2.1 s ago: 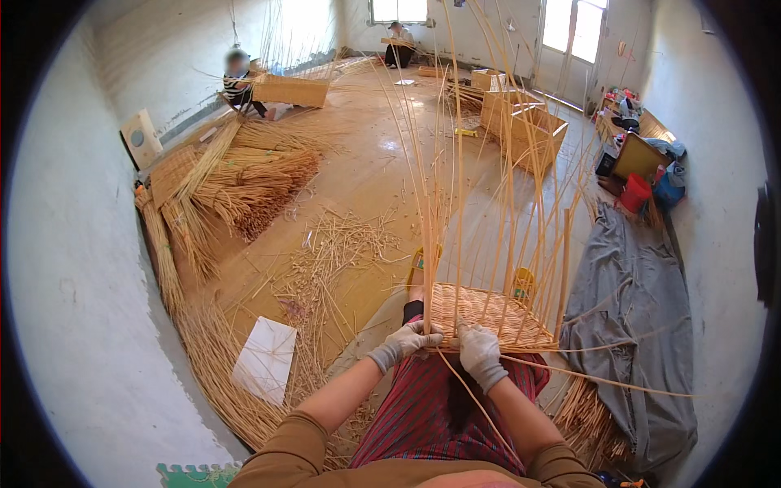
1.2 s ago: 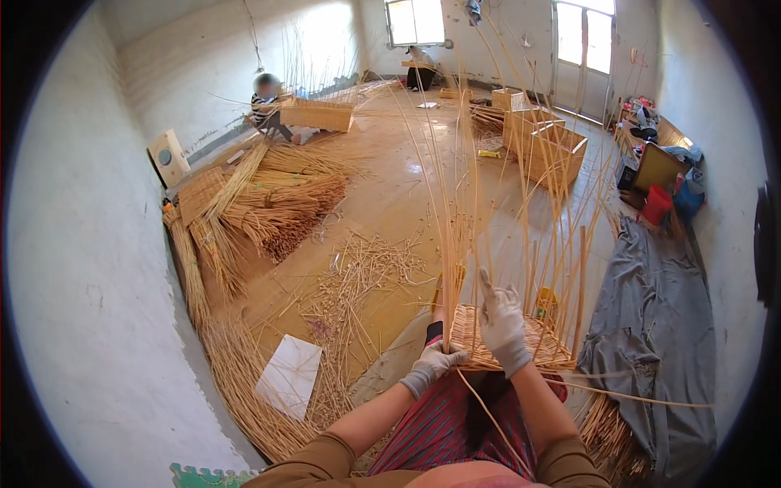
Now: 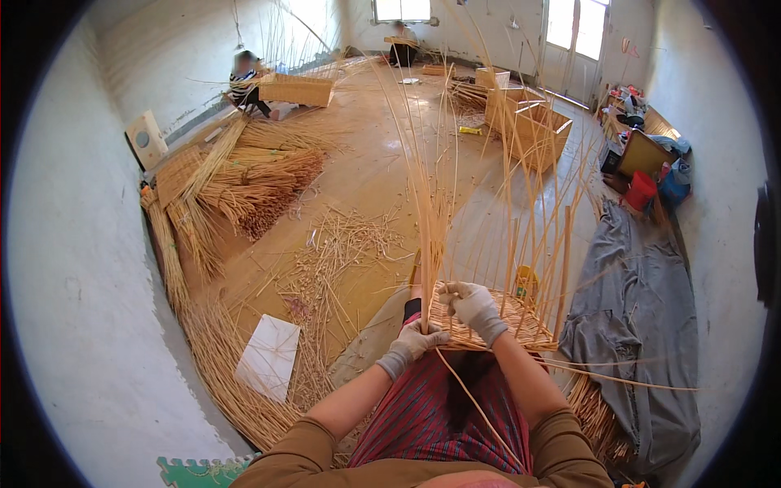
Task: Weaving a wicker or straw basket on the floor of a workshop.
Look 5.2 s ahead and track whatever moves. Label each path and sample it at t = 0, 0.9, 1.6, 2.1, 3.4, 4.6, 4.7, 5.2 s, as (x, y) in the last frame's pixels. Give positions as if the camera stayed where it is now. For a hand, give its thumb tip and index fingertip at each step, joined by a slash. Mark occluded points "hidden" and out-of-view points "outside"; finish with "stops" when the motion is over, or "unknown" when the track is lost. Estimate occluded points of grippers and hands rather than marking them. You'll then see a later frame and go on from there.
left hand: (447, 336)/(440, 331) (466, 348)/(472, 319) (465, 350)/(472, 334) (464, 348)/(475, 321) (440, 298)/(422, 289) (475, 346)/(492, 326) (474, 350)/(490, 325) (481, 351)/(501, 334)
right hand: (441, 298)/(441, 296) (440, 299)/(436, 298) (476, 364)/(475, 361) (476, 269)/(474, 237) (483, 351)/(500, 313) (499, 342)/(502, 332) (510, 333)/(522, 316) (514, 354)/(530, 322)

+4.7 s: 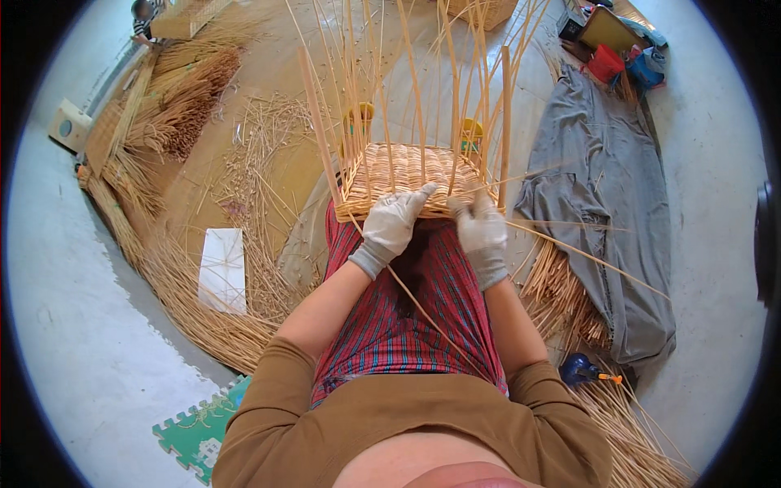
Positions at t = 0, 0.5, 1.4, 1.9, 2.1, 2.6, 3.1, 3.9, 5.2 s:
partly woven wicker basket: (419, 176) (421, 181) (407, 177) (400, 179) (404, 181) (405, 182) (404, 182) stops
left hand: (413, 216)/(427, 185) (422, 217)/(442, 195) (339, 152)/(362, 171) (330, 155)/(357, 172) (329, 157)/(358, 173) (328, 158)/(359, 172) (329, 159)/(360, 172) (344, 156)/(334, 154) (439, 221)/(446, 202)
right hand: (449, 193)/(461, 172) (460, 218)/(473, 180) (442, 219)/(469, 177) (441, 221)/(467, 173) (443, 224)/(470, 177) (440, 222)/(467, 176) (442, 221)/(469, 176) (441, 224)/(465, 178) (437, 76)/(423, 88)

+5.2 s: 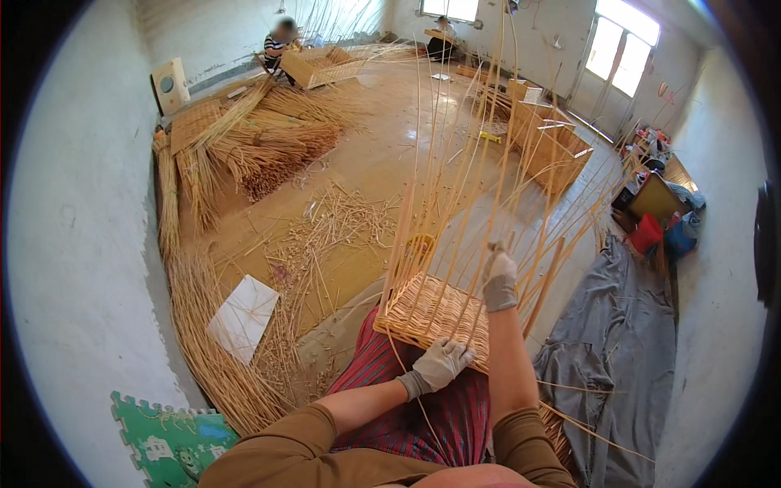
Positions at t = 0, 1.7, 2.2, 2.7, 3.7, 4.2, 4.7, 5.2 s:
partly woven wicker basket: (442, 317) (458, 327) (467, 331) (472, 332) (458, 333) (442, 328) stops
long wicker strand: hidden hidden hidden (499, 475) (541, 395) (566, 323) (560, 433) (551, 443)
left hand: (462, 363)/(474, 348) (442, 354)/(457, 342) (437, 350)/(453, 336) (440, 349)/(454, 336) (444, 369)/(461, 350) (459, 381)/(459, 373) (448, 386)/(451, 378) (442, 384)/(446, 379)
right hand: (502, 238)/(487, 245) (476, 444)/(475, 445) (482, 473)/(485, 473) (491, 477)/(489, 476) (538, 395)/(531, 392) (518, 331)/(523, 322) (478, 385)/(484, 385) (453, 382)/(459, 382)

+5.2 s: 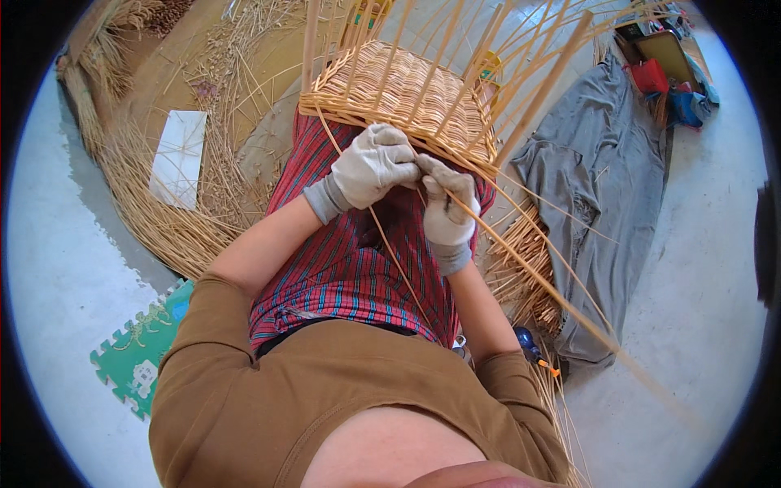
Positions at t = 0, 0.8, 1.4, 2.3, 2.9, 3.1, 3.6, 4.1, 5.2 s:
partly woven wicker basket: (400, 100) (406, 97) (408, 95) (417, 94) (429, 103) (431, 105) (434, 101) (430, 104) (409, 101)
long wicker strand: (549, 288) (517, 80) (550, 149) hidden hidden hidden hidden hidden hidden
long wicker strand: hidden hidden hidden hidden hidden hidden (516, 270) (488, 275) (575, 292)
left hand: (408, 181)/(413, 175) (439, 134)/(443, 128) (457, 151)/(479, 130) (443, 158)/(476, 130) (457, 171)/(494, 147) (455, 163)/(484, 147) (448, 169)/(479, 148) (455, 171)/(485, 151) (443, 215)/(454, 211)
right hand: (424, 179)/(432, 180) (504, 91)/(521, 56) (504, 76)/(502, 78) (536, 87)/(569, 61) (471, 168)/(481, 161) (463, 221)/(469, 207) (511, 261)/(512, 267) (444, 288)/(443, 289) (523, 232)/(538, 241)

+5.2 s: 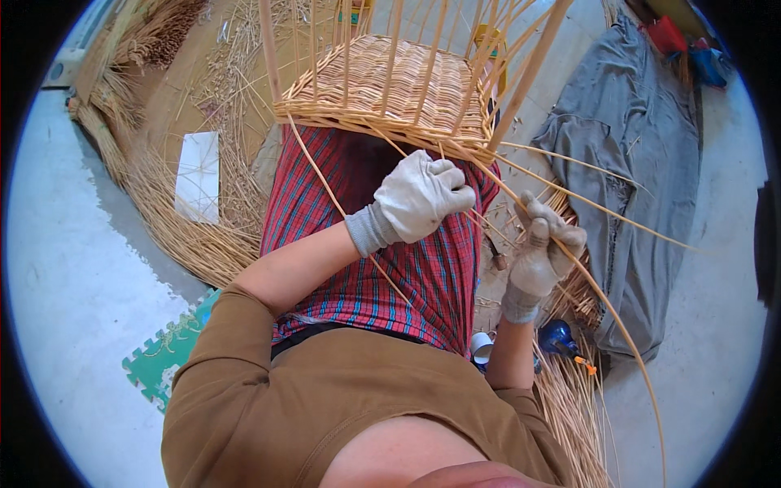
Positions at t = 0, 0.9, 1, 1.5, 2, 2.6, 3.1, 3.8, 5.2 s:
partly woven wicker basket: (390, 91) (390, 91) (390, 91) (390, 91) (391, 91) (398, 88) (404, 85) (386, 80) (437, 82)
long wicker strand: (598, 290) (525, 308) (530, 304) (509, 320) (597, 189) (591, 186) (601, 182) hidden hidden
left hand: (445, 209)/(454, 204) (450, 209)/(455, 207) (453, 208)/(456, 205) (440, 210)/(448, 205) (455, 208)/(458, 194) (478, 166)/(481, 133) (478, 167)/(487, 143) (492, 148)/(486, 124) (335, 100)/(326, 85)
right hand: (533, 221)/(553, 231) (491, 228)/(494, 226) (492, 230)/(494, 230) (464, 238)/(463, 236) (505, 152)/(507, 149) (500, 166)/(501, 154) (509, 166)/(517, 141) (491, 157)/(493, 150) (402, 94)/(432, 66)

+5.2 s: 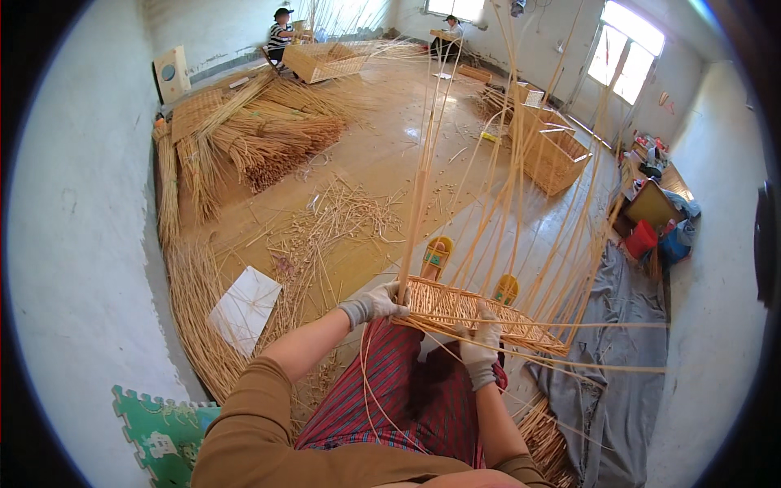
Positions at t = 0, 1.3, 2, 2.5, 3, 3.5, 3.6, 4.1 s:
right hand: (457, 322)/(479, 307) (432, 252)/(436, 227) (424, 298)/(422, 296) (413, 317)/(413, 302) (471, 276)/(477, 251) (469, 313)/(475, 290) (459, 313)/(462, 290) (433, 324)/(445, 319)

